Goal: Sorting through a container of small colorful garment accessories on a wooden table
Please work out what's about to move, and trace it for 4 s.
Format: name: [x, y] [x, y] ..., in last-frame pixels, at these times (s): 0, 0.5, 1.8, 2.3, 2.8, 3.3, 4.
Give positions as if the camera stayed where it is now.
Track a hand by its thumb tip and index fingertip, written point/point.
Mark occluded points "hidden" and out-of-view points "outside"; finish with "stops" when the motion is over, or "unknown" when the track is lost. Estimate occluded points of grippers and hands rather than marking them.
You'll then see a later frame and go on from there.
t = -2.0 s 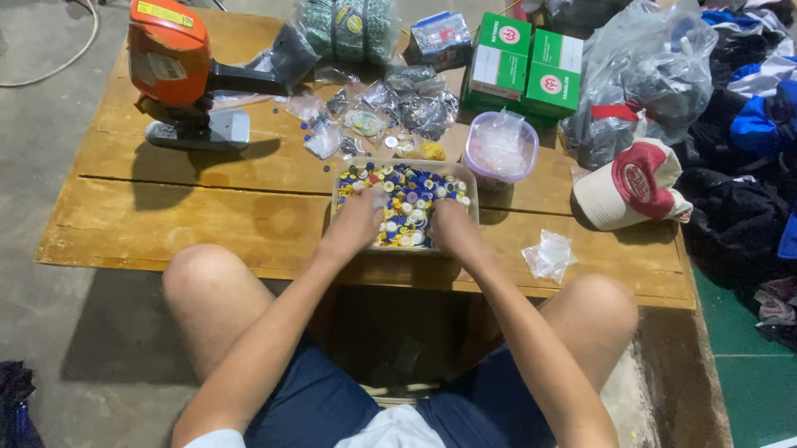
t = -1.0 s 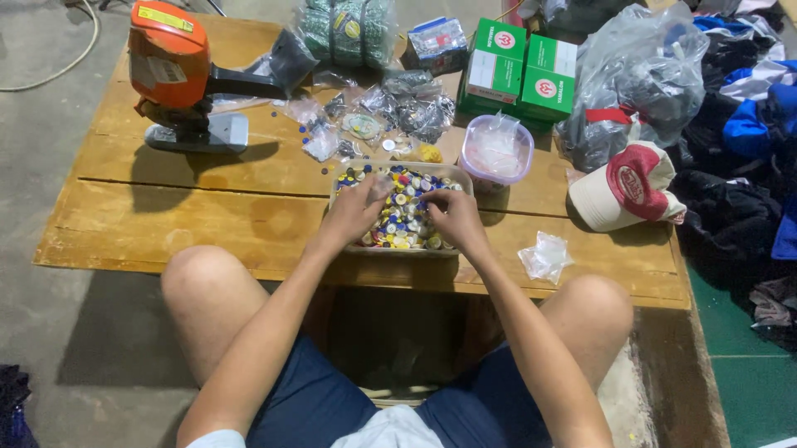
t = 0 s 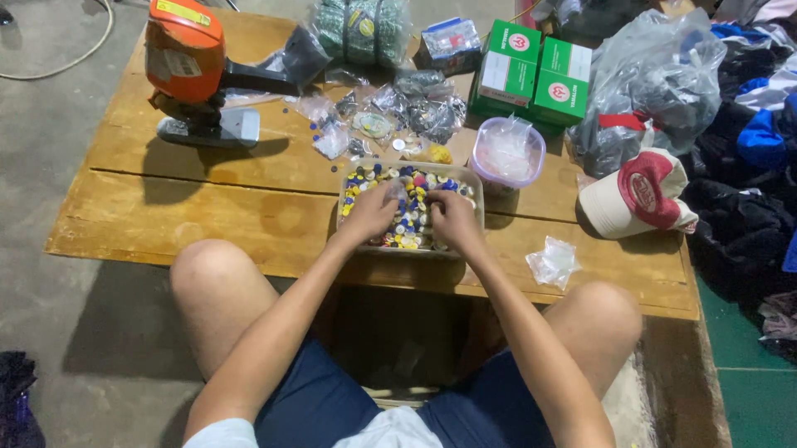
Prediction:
small clear plastic bag: [395, 193] [396, 193] [397, 210] [391, 204] [395, 208] [395, 200] [392, 201]
right hand: [430, 206]/[422, 197] [420, 201]/[415, 201] [425, 211]/[418, 201] [420, 213]/[413, 205] [408, 219]/[408, 207] [419, 198]/[409, 188] [412, 199]/[411, 195]

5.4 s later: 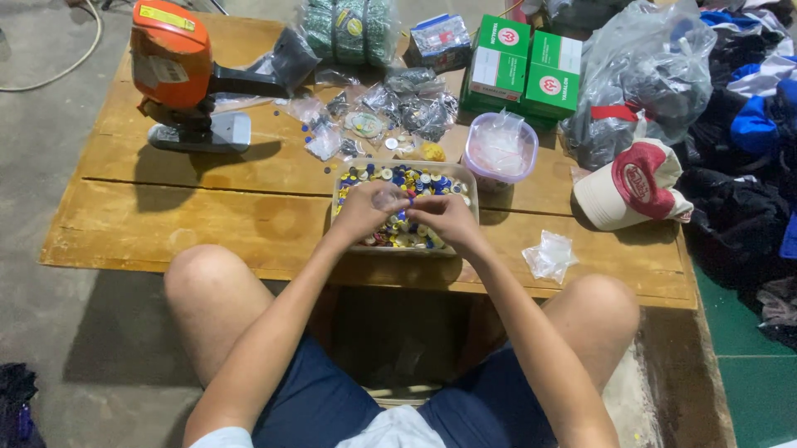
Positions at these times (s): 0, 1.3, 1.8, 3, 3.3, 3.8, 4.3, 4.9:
small clear plastic bag: [387, 200] [399, 207] [404, 206] [380, 200] [389, 211] [395, 205] [379, 188] [382, 198]
left hand: [408, 208]/[406, 198] [400, 223]/[406, 192] [414, 224]/[412, 195] [411, 200]/[384, 215] [396, 215]/[384, 216] [405, 224]/[403, 202] [403, 194]/[382, 198] [393, 213]/[385, 209]
right hand: [404, 217]/[406, 203] [419, 204]/[408, 179] [416, 192]/[420, 184] [409, 205]/[411, 196] [395, 218]/[396, 210] [408, 199]/[410, 191] [414, 224]/[410, 218] [419, 216]/[408, 208]

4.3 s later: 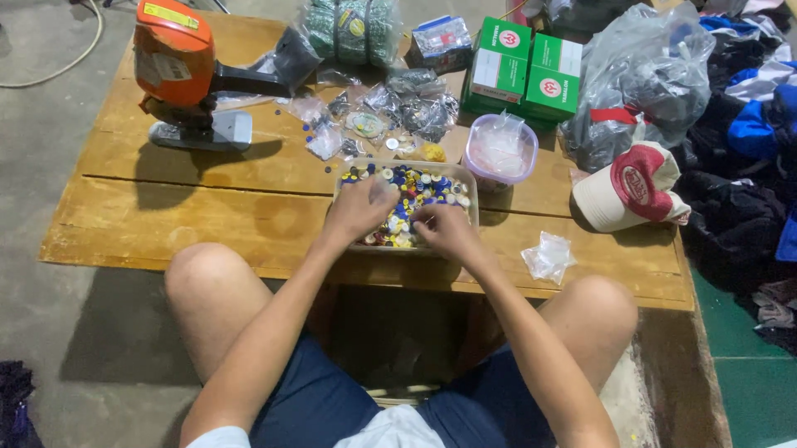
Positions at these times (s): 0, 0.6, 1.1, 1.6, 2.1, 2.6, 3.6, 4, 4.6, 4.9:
small clear plastic bag: [380, 189] [382, 200] [384, 197] [389, 199] [388, 203] [391, 212] [382, 200] [384, 198] [382, 199] [395, 211]
left hand: [403, 195]/[383, 199] [393, 215]/[385, 210] [399, 207]/[396, 204] [392, 195]/[404, 192] [403, 208]/[401, 198] [412, 212]/[412, 199] [403, 204]/[404, 194] [406, 206]/[404, 195] [399, 203]/[401, 188] [408, 220]/[407, 204]
right hand: [414, 226]/[410, 219] [419, 218]/[408, 210] [411, 210]/[409, 200] [415, 206]/[415, 197] [415, 207]/[410, 198] [407, 214]/[404, 202] [412, 205]/[411, 199] [408, 208]/[409, 199] [410, 212]/[410, 204] [414, 206]/[415, 199]

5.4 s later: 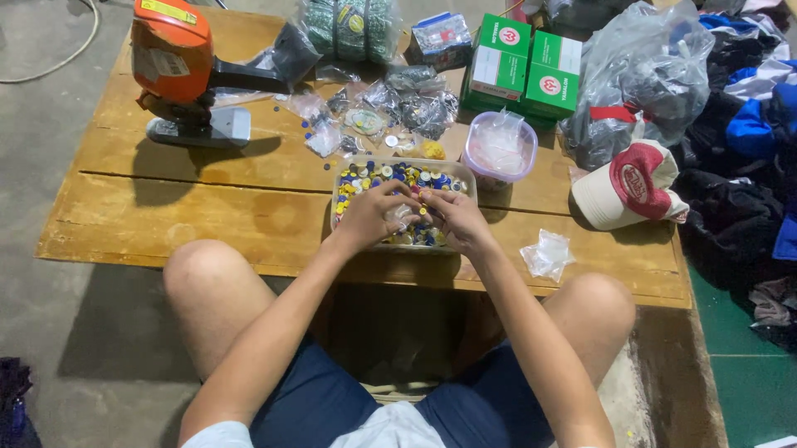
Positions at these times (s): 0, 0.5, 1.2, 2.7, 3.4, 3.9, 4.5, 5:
small clear plastic bag: [400, 218] [400, 217] [387, 197] [404, 207] [380, 204] [399, 197] [389, 191] [394, 205]
left hand: [415, 219]/[419, 208] [408, 218]/[412, 206] [406, 203]/[398, 190] [408, 232]/[406, 199] [391, 222]/[377, 218] [417, 202]/[412, 202] [398, 196]/[397, 184] [406, 225]/[392, 199]
right hand: [419, 192]/[419, 190] [415, 197]/[412, 195] [420, 190]/[419, 187] [422, 210]/[412, 184] [423, 226]/[422, 227] [429, 218]/[416, 216] [421, 212]/[415, 203] [413, 226]/[410, 210]

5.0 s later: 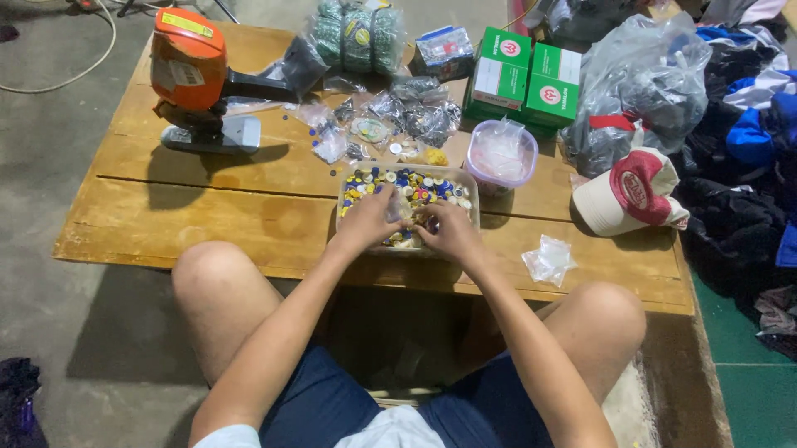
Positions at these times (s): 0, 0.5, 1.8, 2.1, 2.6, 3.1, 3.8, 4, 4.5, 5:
left hand: [410, 227]/[396, 202] [402, 223]/[404, 208] [401, 219]/[403, 208] [398, 222]/[406, 207] [383, 216]/[396, 202] [400, 218]/[398, 206] [408, 216]/[407, 206] [407, 207]/[403, 201] [409, 201]/[406, 195] [413, 207]/[407, 200]
right hand: [417, 229]/[414, 214] [416, 229]/[412, 216] [418, 217]/[417, 210] [421, 213]/[417, 203] [423, 226]/[415, 216] [415, 222]/[413, 217] [413, 216]/[414, 207] stops

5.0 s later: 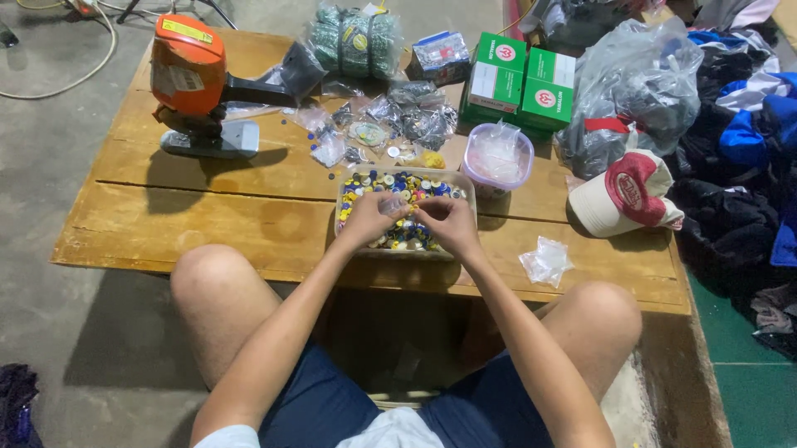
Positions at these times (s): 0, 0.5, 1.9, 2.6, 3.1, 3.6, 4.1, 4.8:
left hand: [410, 209]/[404, 203] [412, 209]/[408, 204] [404, 220]/[400, 208] [411, 231]/[405, 215] [394, 210]/[393, 195] [387, 203]/[389, 194] [399, 205]/[392, 203] [404, 210]/[404, 202]
right hand: [409, 213]/[413, 203] [410, 211]/[415, 203] [426, 214]/[419, 199] [414, 215]/[408, 201] [420, 209]/[415, 200] [417, 221]/[414, 215] stops

